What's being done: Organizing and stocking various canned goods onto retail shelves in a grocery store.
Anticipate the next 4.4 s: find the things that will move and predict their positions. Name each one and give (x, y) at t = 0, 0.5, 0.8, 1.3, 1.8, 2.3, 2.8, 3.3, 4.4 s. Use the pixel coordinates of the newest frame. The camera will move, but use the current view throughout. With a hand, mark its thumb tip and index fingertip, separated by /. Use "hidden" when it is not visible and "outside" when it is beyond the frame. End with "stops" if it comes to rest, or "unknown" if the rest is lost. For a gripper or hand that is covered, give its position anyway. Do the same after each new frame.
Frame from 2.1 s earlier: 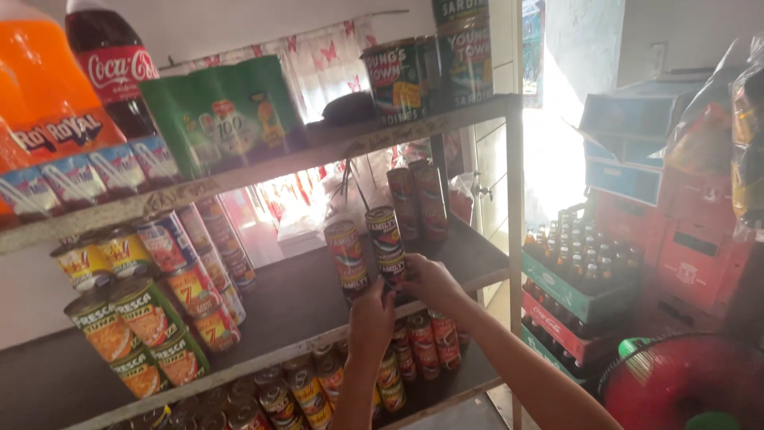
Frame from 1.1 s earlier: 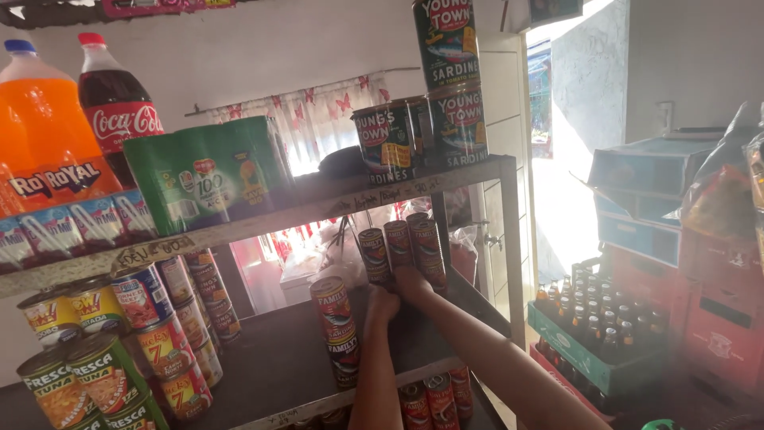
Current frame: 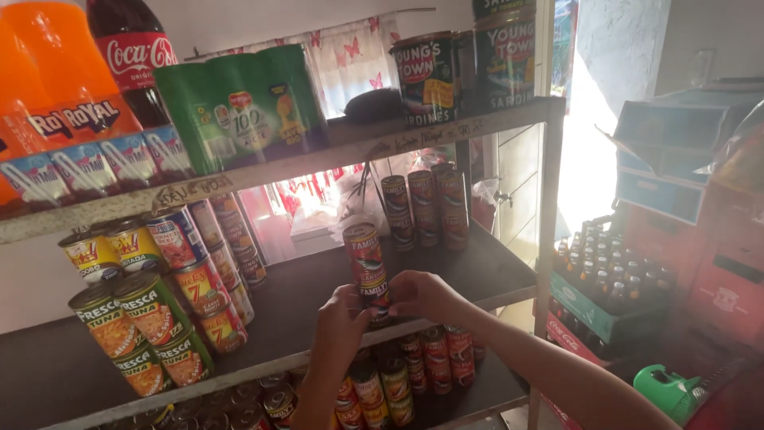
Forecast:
stack of red and black Family's sardine cans: (368, 272) (371, 248) (375, 226) stops
red Family's sardine can: hidden hidden hidden hidden hidden (434, 347) (442, 348) (442, 349) (458, 356)
orange-red food can: hidden hidden hidden hidden hidden (460, 345) (460, 345) (462, 342) (513, 356)
left hand: (372, 309)/(353, 287) (373, 275)/(356, 262) (378, 252)/(364, 240) (379, 242)/(365, 232) (388, 250)/(387, 234) (455, 379)/(449, 360) (447, 369)/(429, 352) (446, 367)/(428, 350) (464, 371)/(442, 352)
right hand: (392, 313)/(390, 293) (389, 278)/(391, 267) (391, 258)/(383, 251) (398, 258)/(380, 243) (394, 252)/(389, 235) (477, 368)/(466, 354) (462, 362)/(454, 346) (467, 373)/(453, 345) (469, 373)/(470, 345)

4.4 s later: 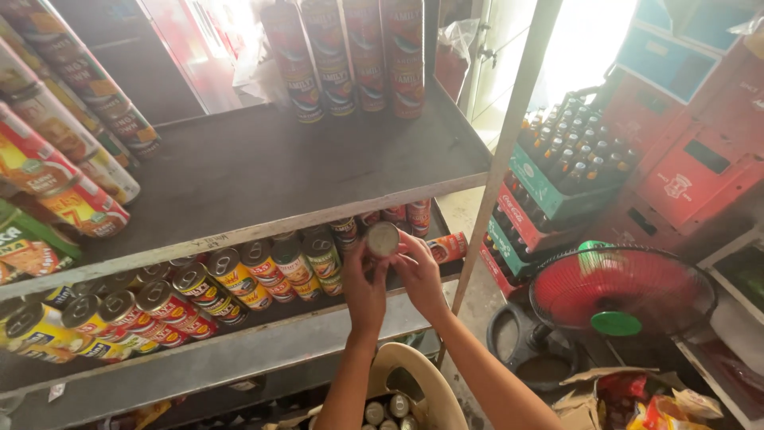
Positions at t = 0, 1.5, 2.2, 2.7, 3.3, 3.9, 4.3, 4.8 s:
red Family's sardine can: (382, 242) (343, 157) (343, 157) (343, 157) (343, 157) (343, 157) (344, 163) (353, 143)
red Family's sardine can: hidden (370, 240) (378, 232) (393, 236) (299, 91) (303, 107) (303, 106) (324, 83)
left hand: (385, 258)/(364, 238) (376, 259)/(366, 246) (384, 255)/(366, 235) (394, 255)/(384, 233) (304, 119)/(285, 88) (317, 150)/(304, 122) (318, 155)/(311, 130) (337, 133)/(326, 107)
right hand: (392, 259)/(397, 231) (396, 262)/(393, 247) (390, 255)/(394, 242) (405, 256)/(412, 233) (330, 127)/(337, 75) (328, 154)/(338, 120) (333, 169)/(335, 127) (365, 143)/(373, 133)

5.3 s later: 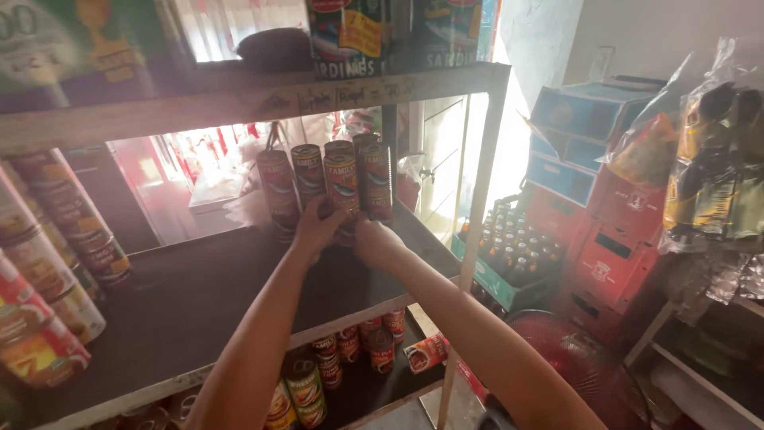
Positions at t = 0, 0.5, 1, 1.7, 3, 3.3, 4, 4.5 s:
red Family's sardine can: hidden hidden hidden (391, 332) (317, 287) (280, 292) (285, 285) (285, 285)
left hand: (345, 213)/(337, 196) (350, 214)/(341, 198) (351, 210)/(350, 192) (381, 338)/(382, 327) (301, 325)/(288, 296) (278, 337)/(250, 305) (371, 396)/(362, 375) (374, 366)/(370, 348)
right hand: (360, 240)/(367, 224) (356, 245)/(373, 215) (359, 213)/(356, 196) (395, 335)/(397, 318) (335, 308)/(338, 282) (301, 329)/(298, 296) (383, 391)/(382, 364) (386, 352)/(382, 339)

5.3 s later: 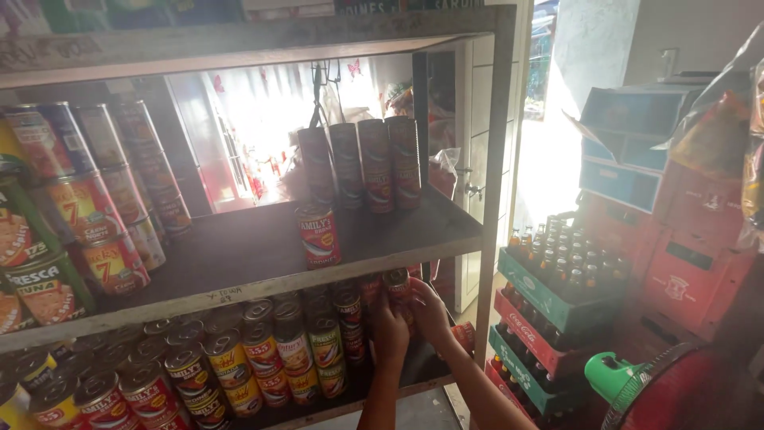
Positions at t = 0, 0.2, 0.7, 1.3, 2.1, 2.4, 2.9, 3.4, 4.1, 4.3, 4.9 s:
red Family's sardine can: (319, 235) (319, 235) (319, 235) (319, 235) (319, 211) (322, 189) (328, 185) (322, 178) (315, 173) stops
red Family's sardine can: (398, 288) (415, 314) (347, 236) (291, 187) (320, 171) (322, 158) (328, 149) (321, 142) (307, 126) stops
left hand: (397, 303)/(385, 284) (402, 323)/(397, 306) (320, 248)/(298, 216) (274, 207)/(253, 177) (321, 221)/(303, 213) (333, 214)/(317, 206) (334, 194)/(325, 204) (327, 195)/(318, 197) (343, 190)/(337, 175) (370, 259)/(360, 236) (420, 318)/(400, 299)
right hand: (408, 300)/(407, 280) (424, 333)/(432, 307) (346, 253)/(350, 221) (291, 208)/(293, 176) (334, 217)/(332, 206) (332, 219)/(333, 201) (335, 215)/(329, 190) (335, 203)/(319, 180) (353, 190)/(346, 177) (382, 257)/(369, 241) (408, 302)/(404, 284)

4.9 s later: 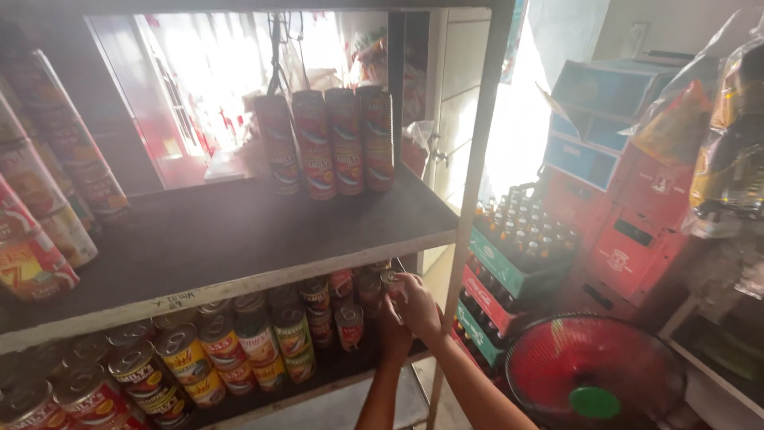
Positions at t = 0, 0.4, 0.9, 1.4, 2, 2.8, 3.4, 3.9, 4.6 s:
red Family's sardine can: (393, 285) (394, 284) (412, 305) (349, 289) (281, 209) stops
red Family's sardine can: (369, 294) (369, 294) hidden hidden hidden (366, 288) (383, 291) (388, 271) (254, 135)
left hand: (409, 305)/(390, 285) (400, 296)/(385, 285) (402, 319)/(406, 287) (345, 314)/(322, 264) (281, 227)/(253, 193) (391, 305)/(359, 294) (398, 314)/(371, 290) (376, 307)/(359, 277) (254, 172)/(232, 133)
right hand: (399, 290)/(396, 272) (397, 285)/(401, 270) (420, 315)/(424, 291) (358, 302)/(372, 253) (306, 216)/(312, 188) (380, 287)/(375, 273) (385, 302)/(388, 280) (396, 299)/(405, 245) (265, 152)/(258, 112)

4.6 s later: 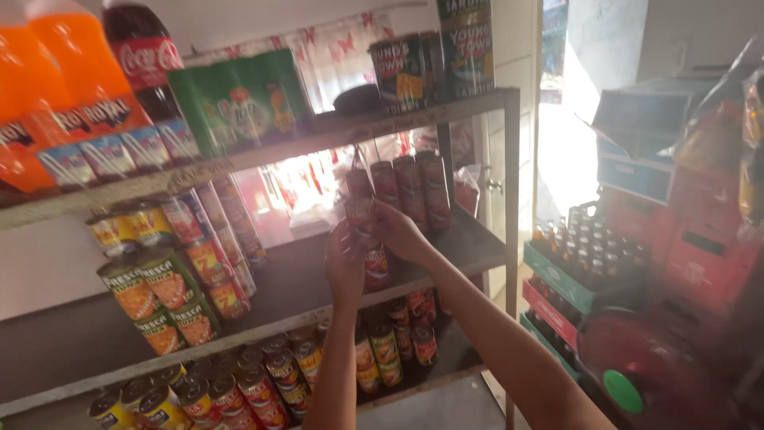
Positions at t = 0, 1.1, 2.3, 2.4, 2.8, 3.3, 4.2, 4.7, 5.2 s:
red Family's sardine can: (375, 265) (368, 238) (372, 226) (371, 227) (365, 228) stops
red Family's sardine can: (363, 221) (360, 200) stops
red Uni-Pak can: (424, 344) (424, 344) (424, 344) (424, 344) (424, 344) (424, 344) (437, 328) (328, 266) (336, 273)
left hand: (364, 241)/(351, 221) (375, 254)/(364, 240) (367, 238)/(355, 225) (368, 237)/(360, 233) (374, 237)/(372, 225) (421, 354)/(420, 343) (445, 347)/(429, 333) (329, 283)/(314, 268) (369, 310)/(371, 306)
right hand: (368, 229)/(361, 206) (368, 238)/(381, 235) (383, 244)/(379, 226) (382, 237)/(378, 227) (377, 240)/(372, 225) (434, 348)/(426, 339) (449, 342)/(447, 316) (333, 279)/(337, 253) (422, 310)/(418, 300)

